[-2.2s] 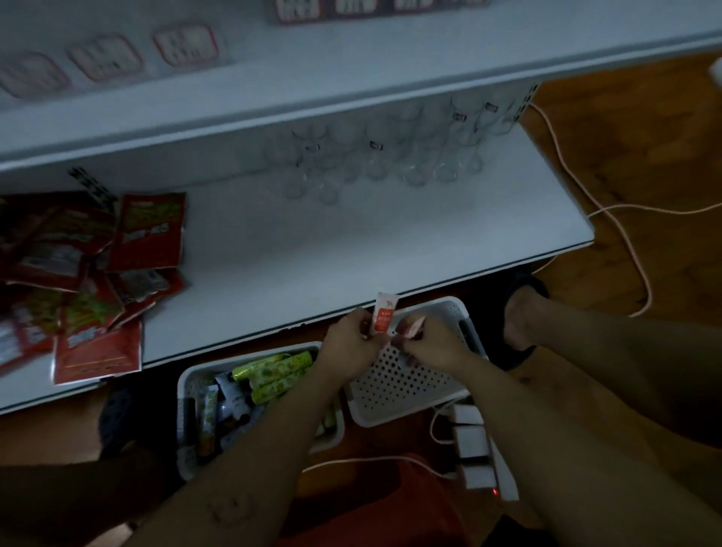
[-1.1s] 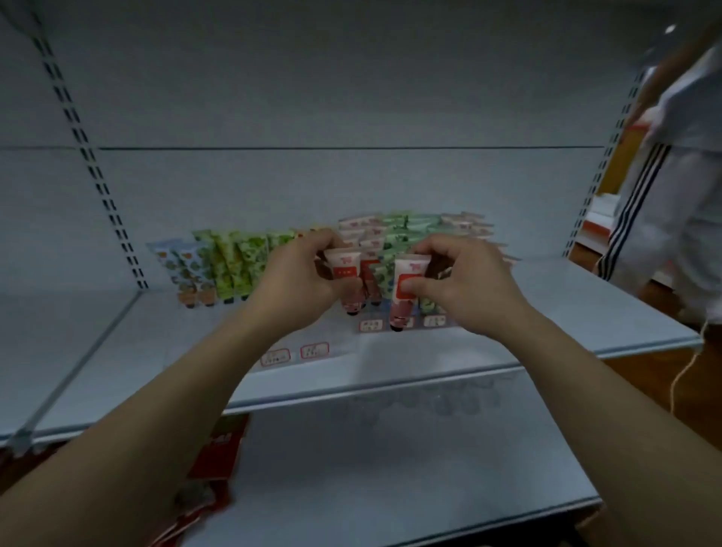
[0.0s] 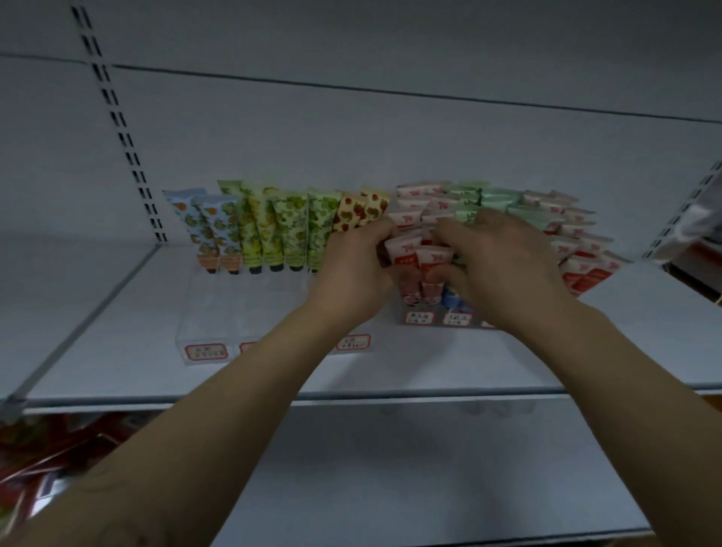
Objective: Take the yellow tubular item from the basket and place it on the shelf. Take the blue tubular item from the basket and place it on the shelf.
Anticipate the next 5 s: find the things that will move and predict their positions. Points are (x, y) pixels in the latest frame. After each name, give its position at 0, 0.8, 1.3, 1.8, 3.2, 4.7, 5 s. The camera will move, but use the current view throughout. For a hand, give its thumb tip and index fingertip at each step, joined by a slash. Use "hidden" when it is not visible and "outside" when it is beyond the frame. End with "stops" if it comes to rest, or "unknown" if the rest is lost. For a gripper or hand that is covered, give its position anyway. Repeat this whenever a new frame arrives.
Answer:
left hand: (408, 266)/(406, 248) (394, 275)/(398, 249) (411, 292)/(390, 233) (349, 540)/(346, 495) outside outside outside
right hand: (444, 282)/(446, 251) (455, 255)/(443, 238) (455, 307)/(469, 249) (384, 528)/(385, 471) outside outside outside

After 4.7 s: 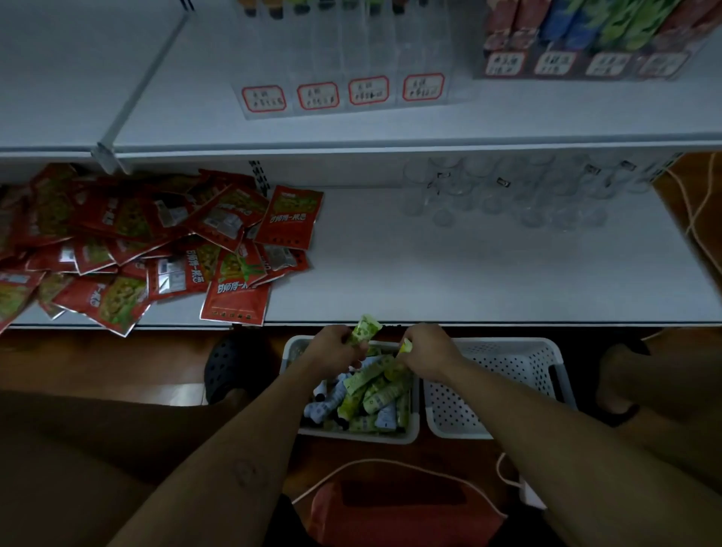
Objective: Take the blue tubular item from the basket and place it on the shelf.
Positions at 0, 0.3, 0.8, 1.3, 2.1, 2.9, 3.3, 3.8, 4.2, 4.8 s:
green leaf-patterned tube: (363, 332) (375, 312) (387, 207) (354, 43) outside outside (349, 12) outside outside outside
yellow patterned tube: (404, 350) (403, 331) (416, 223) (403, 53) outside outside outside outside outside outside
left hand: (364, 345)/(358, 346) (383, 328)/(363, 332) (416, 205)/(391, 187) outside outside outside outside outside outside outside
right hand: (399, 356)/(404, 352) (404, 320)/(404, 318) (421, 207)/(417, 195) outside outside outside outside outside outside outside

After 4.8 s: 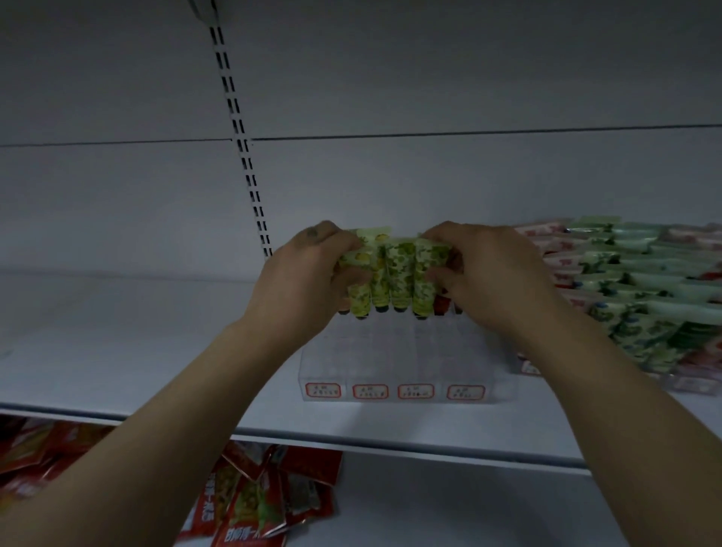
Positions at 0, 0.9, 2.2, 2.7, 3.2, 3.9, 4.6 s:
green leaf-patterned tube: (428, 277) (423, 283) (425, 292) stops
left hand: (367, 263)/(357, 246) (364, 272)/(358, 246) outside outside outside outside outside
right hand: (424, 260)/(418, 231) (424, 268)/(424, 234) outside outside outside outside outside

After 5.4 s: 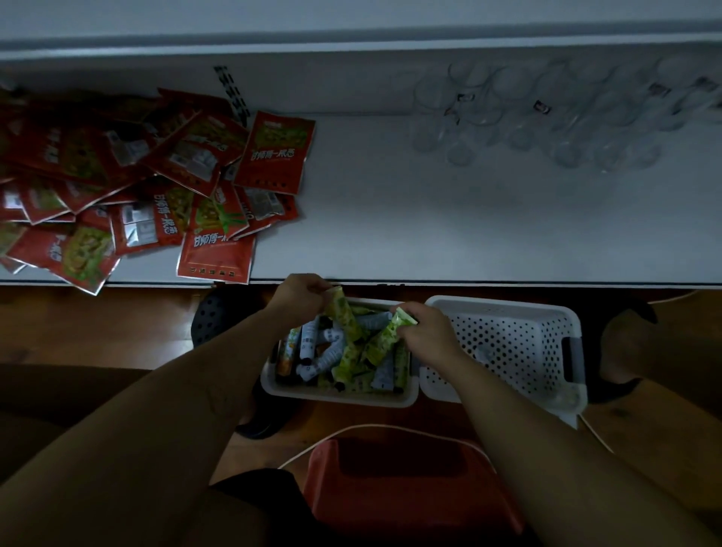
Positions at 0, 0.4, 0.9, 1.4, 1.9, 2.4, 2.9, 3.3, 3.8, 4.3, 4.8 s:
yellow patterned tube: (344, 315) (333, 314) (302, 327) (335, 275) outside outside outside outside outside outside outside
yellow patterned tube: (346, 363) (346, 363) (353, 332) (362, 292) (369, 60) outside outside outside outside outside outside
left hand: (335, 294)/(331, 296) (326, 284)/(324, 292) (300, 289)/(299, 292) (331, 237)/(325, 246) outside unknown
right hand: (402, 329)/(387, 311) (363, 344)/(360, 324) (334, 367)/(335, 380) (336, 331)/(369, 291) (317, 64)/outside unknown

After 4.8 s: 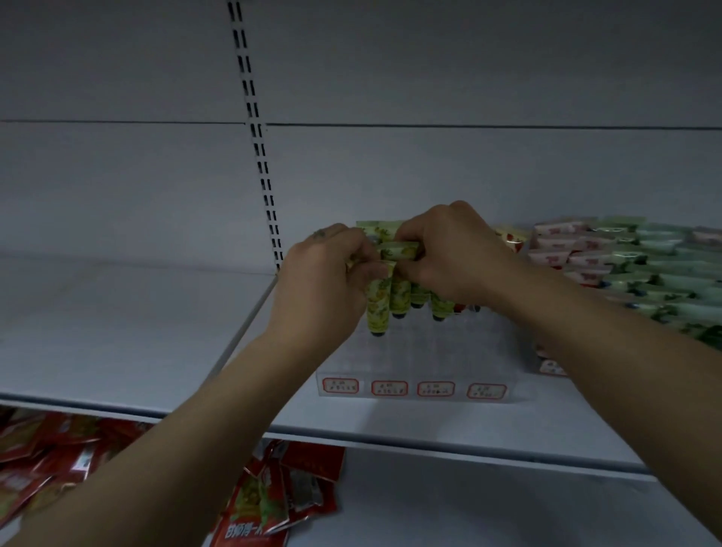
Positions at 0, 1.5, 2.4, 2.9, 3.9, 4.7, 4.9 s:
yellow patterned tube: (380, 298) (389, 312) stops
yellow patterned tube: (399, 279) (413, 293) stops
green leaf-patterned tube: outside outside outside outside outside (430, 531) (442, 419)
green leaf-patterned tube: hidden hidden hidden hidden outside (472, 535) (504, 442)
left hand: (378, 258)/(370, 263) outside outside outside outside outside/(419, 499) (473, 448)/(453, 374)
right hand: (395, 258)/(406, 268) outside outside outside outside outside/(445, 518) (488, 455)/(476, 437)

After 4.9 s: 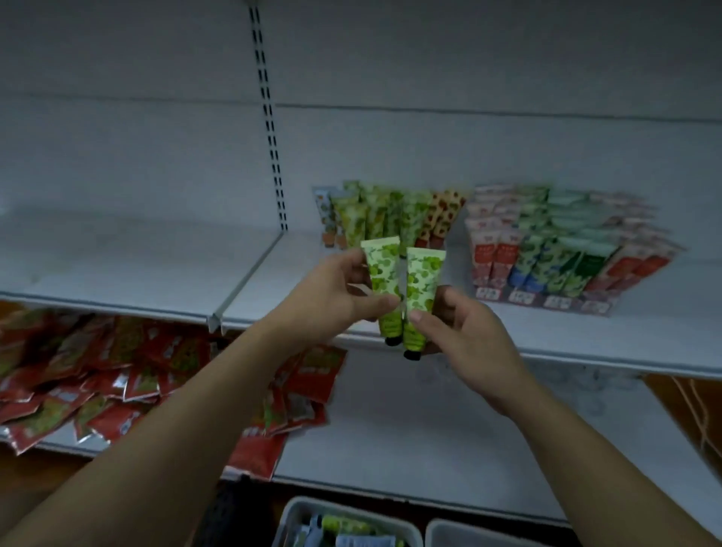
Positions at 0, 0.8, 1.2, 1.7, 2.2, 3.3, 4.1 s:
green leaf-patterned tube: (385, 288) (392, 202) (395, 212) (390, 213) (391, 237) (391, 224) (391, 224)
green leaf-patterned tube: (421, 301) (423, 222) (424, 222) (412, 226) (409, 231) stops
left hand: (401, 301)/(396, 266) (406, 205)/(391, 188) (408, 212)/(399, 194) (390, 204)/(384, 199) (390, 203)/(390, 195) (353, 220)/(349, 196) (357, 205)/(363, 203)
right hand: (410, 307)/(406, 300) (415, 224)/(415, 207) (415, 224)/(423, 208) (407, 222)/(411, 202) (411, 224)/(407, 202) (416, 230)/(418, 194) (423, 282)/(427, 234)

